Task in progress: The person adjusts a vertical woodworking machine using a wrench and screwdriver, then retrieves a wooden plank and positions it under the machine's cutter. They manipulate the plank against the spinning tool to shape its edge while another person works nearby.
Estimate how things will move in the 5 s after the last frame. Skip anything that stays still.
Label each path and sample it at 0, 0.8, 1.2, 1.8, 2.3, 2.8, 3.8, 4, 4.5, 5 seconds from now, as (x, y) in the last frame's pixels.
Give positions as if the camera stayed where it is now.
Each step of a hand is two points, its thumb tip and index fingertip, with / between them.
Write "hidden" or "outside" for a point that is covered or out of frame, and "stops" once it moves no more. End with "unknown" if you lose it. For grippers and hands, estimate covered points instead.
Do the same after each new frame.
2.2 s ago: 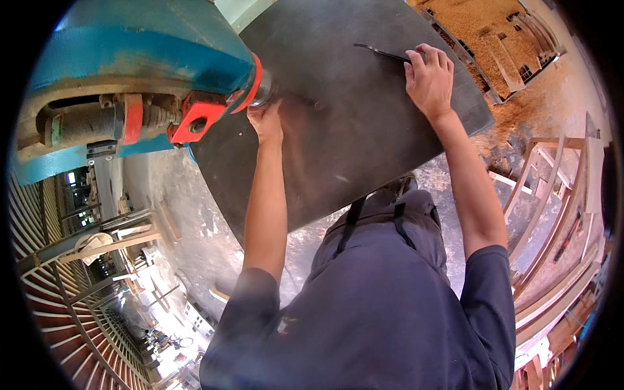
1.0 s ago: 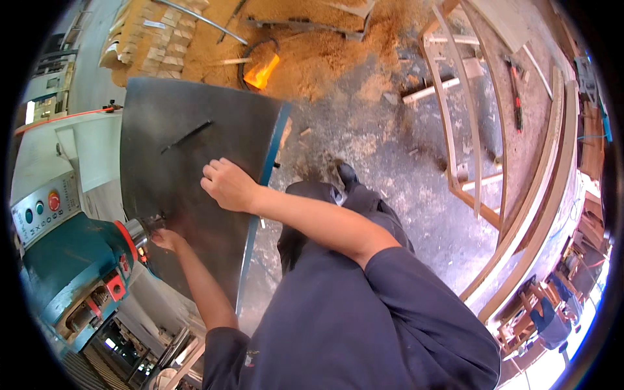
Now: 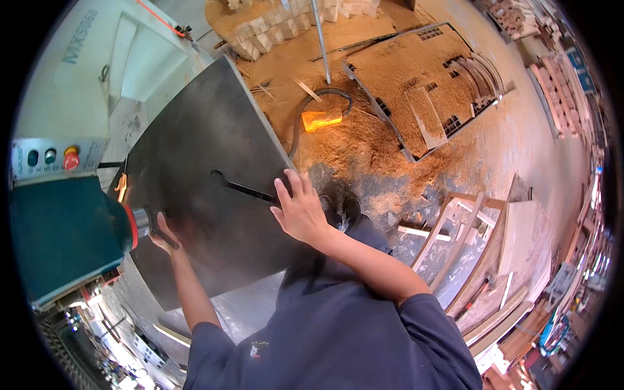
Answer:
short flat steel wrench: (164, 235) (163, 232) (164, 235) (158, 252) (170, 234) (167, 235) hidden hidden hidden hidden
left hand: (157, 217)/(149, 215) (154, 217)/(150, 215) (157, 218)/(153, 217) (154, 230)/(154, 225) (163, 215)/(156, 214) (167, 213)/(158, 213) (160, 210)/(157, 203) (172, 203)/(169, 196) (164, 210)/(166, 202) (160, 217)/(163, 211)
right hand: (277, 211)/(279, 184) (276, 208)/(272, 185) (276, 211)/(271, 188) (272, 217)/(263, 193) (283, 206)/(274, 183) (282, 205)/(274, 183) (236, 204)/(228, 190) (165, 212)/(157, 197) (152, 216)/(144, 206) (156, 225)/(139, 213)

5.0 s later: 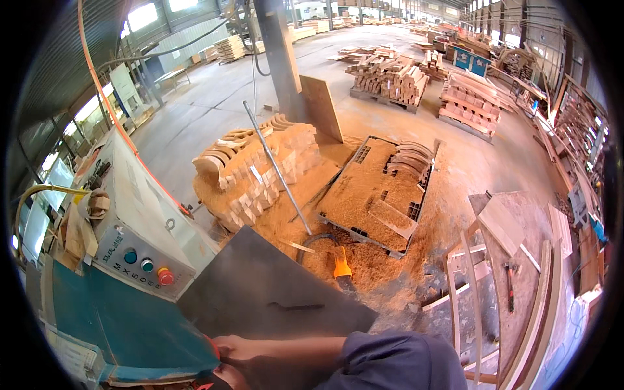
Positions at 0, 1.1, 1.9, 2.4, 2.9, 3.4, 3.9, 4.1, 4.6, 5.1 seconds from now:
round metal collet chuck: hidden hidden hidden (255, 366) (281, 379) (279, 383) outside outside outside outside
left hand: (220, 357)/(221, 352) (229, 347)/(230, 343) (234, 347)/(235, 344) (251, 371)/(251, 368) (273, 385)/(266, 376) outside/(261, 383) outside outside unknown
right hand: (226, 355)/(206, 346) (214, 360)/(204, 349) (215, 362)/(206, 352) (253, 380)/(247, 368) (281, 384)/(264, 376) (279, 389)/(260, 387) outside outside outside unknown

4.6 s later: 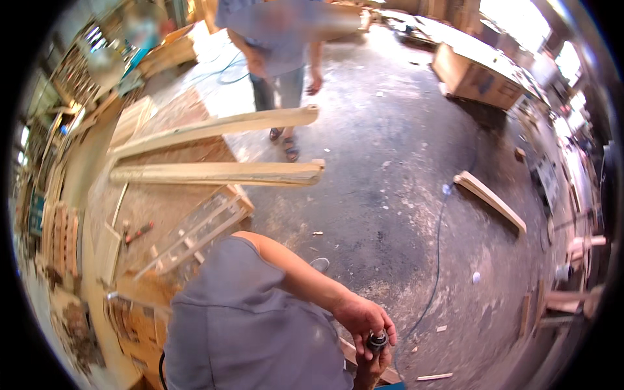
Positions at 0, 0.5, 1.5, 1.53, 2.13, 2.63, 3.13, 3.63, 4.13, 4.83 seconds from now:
round metal collet chuck: (376, 340) (401, 298) (483, 166) (484, 161) (473, 93) (459, 80) (438, 57) (420, 28) (391, 4) outside
left hand: (378, 342)/(392, 345) (401, 292)/(417, 288) (486, 159)/(490, 160) (486, 153)/(490, 154) (474, 91)/(473, 89) (461, 74)/(459, 70) (438, 51)/(438, 49) (423, 25)/(418, 26) (396, 4)/(392, 5) outside
right hand: (381, 346)/(377, 335) (405, 303)/(393, 302) (485, 171)/(476, 180) (486, 164)/(476, 173) (475, 95)/(464, 100) (455, 79)/(445, 85) (434, 55)/(428, 60) (423, 28)/(421, 34) (397, 17)/(396, 19) (374, 13)/(374, 15)

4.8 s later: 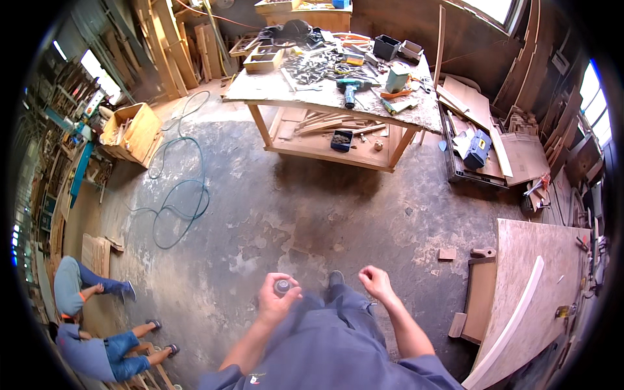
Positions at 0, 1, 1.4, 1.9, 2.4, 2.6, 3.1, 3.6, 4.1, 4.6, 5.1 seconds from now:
round metal collet chuck: (282, 288) (301, 104) (324, 88) (319, 76) (318, 82) (316, 82) (306, 82) hidden hidden hidden (301, 85)
green and yellow screwdriver: (386, 105) (374, 69) (377, 44) (330, 25) (314, 14) (310, 7) outside (324, 21) (309, 20) (317, 4) (307, 16)
dark notched wooden bar: hidden (366, 55) (366, 55) (366, 55) (366, 55) (366, 55) (366, 55) (366, 55) (370, 62) (351, 29) (337, 41)
left hand: (300, 289)/(289, 280) (309, 103)/(311, 106) (333, 89)/(330, 86) (330, 75)/(328, 74) (323, 81)/(321, 81) (323, 82)/(324, 81) (313, 84)/(320, 81) (316, 83)/(315, 87) (300, 71)/(301, 83) (319, 69)/(319, 76) (305, 79)/(306, 88)
right hand: (361, 275)/(363, 274) (393, 121)/(396, 114) (408, 79)/(409, 77) (366, 54)/(363, 51) (344, 44)/(341, 38) (338, 45)/(339, 36) (333, 46)/(334, 40) (338, 40)/(338, 36) (373, 69)/(382, 70) (353, 35)/(355, 38) (348, 50)/(355, 39)

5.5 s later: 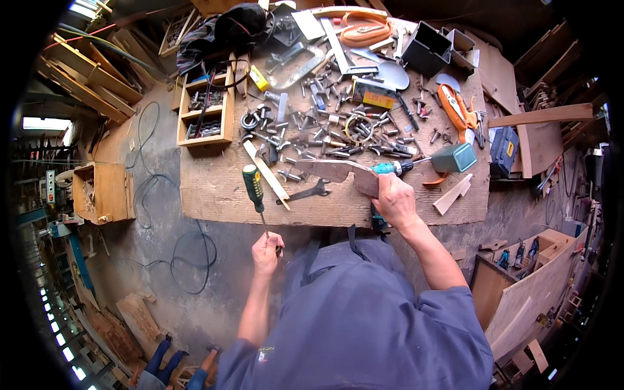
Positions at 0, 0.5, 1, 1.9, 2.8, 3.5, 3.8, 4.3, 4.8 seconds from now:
round metal collet chuck: (278, 251) (279, 256) (278, 257) hidden hidden hidden hidden (272, 246) (265, 279)
green and yellow screwdriver: (255, 193) (246, 203) (248, 203) (307, 181) (332, 158) (303, 142) (235, 147) (234, 206) (224, 251)
dark notched wooden bar: (346, 174) (342, 193) (351, 188) (393, 124) (426, 69) (465, 67) (397, 120) (391, 121) (391, 121)
steel router bit: hidden (288, 258) hidden hidden hidden (310, 212) (310, 212) (310, 212) (298, 194)
left hand: (274, 235)/(281, 243) (270, 241)/(278, 248) (271, 242)/(279, 249) (302, 227)/(303, 234) (320, 196)/(318, 194) (296, 176)/(298, 177) (254, 182)/(261, 190) (260, 229)/(271, 236) (252, 266)/(263, 272)
right hand: (374, 198)/(381, 179) (384, 191)/(383, 182) (385, 194)/(385, 178) (410, 174)/(409, 140) (434, 185)/(436, 130) (458, 164)/(453, 116) (410, 150)/(418, 143) (346, 194)/(344, 183) (305, 191)/(304, 188)

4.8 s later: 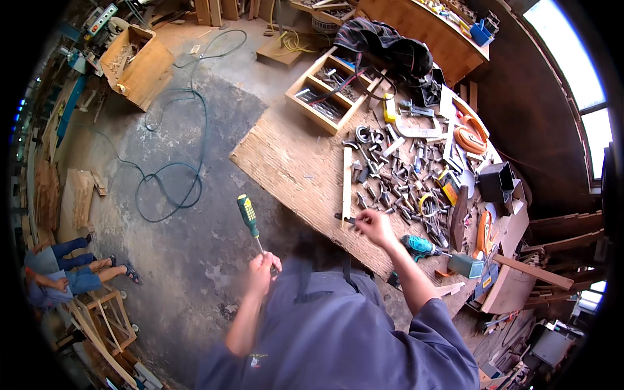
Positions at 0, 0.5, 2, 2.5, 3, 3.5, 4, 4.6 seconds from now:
round metal collet chuck: (273, 271) (264, 310) (223, 375) (203, 383) outside outside outside outside
green and yellow screwdriver: (250, 219) (221, 266) (163, 345) (151, 365) (150, 386) outside outside outside
left hand: (269, 252)/(274, 263) (254, 296)/(260, 301) (217, 376)/(218, 373) (204, 387)/(199, 383) outside outside outside outside
right hand: (359, 221)/(359, 218) (334, 121)/(334, 116) (171, 350)/(169, 347) (154, 369)/(153, 365) (153, 389)/(150, 384) outside outside outside

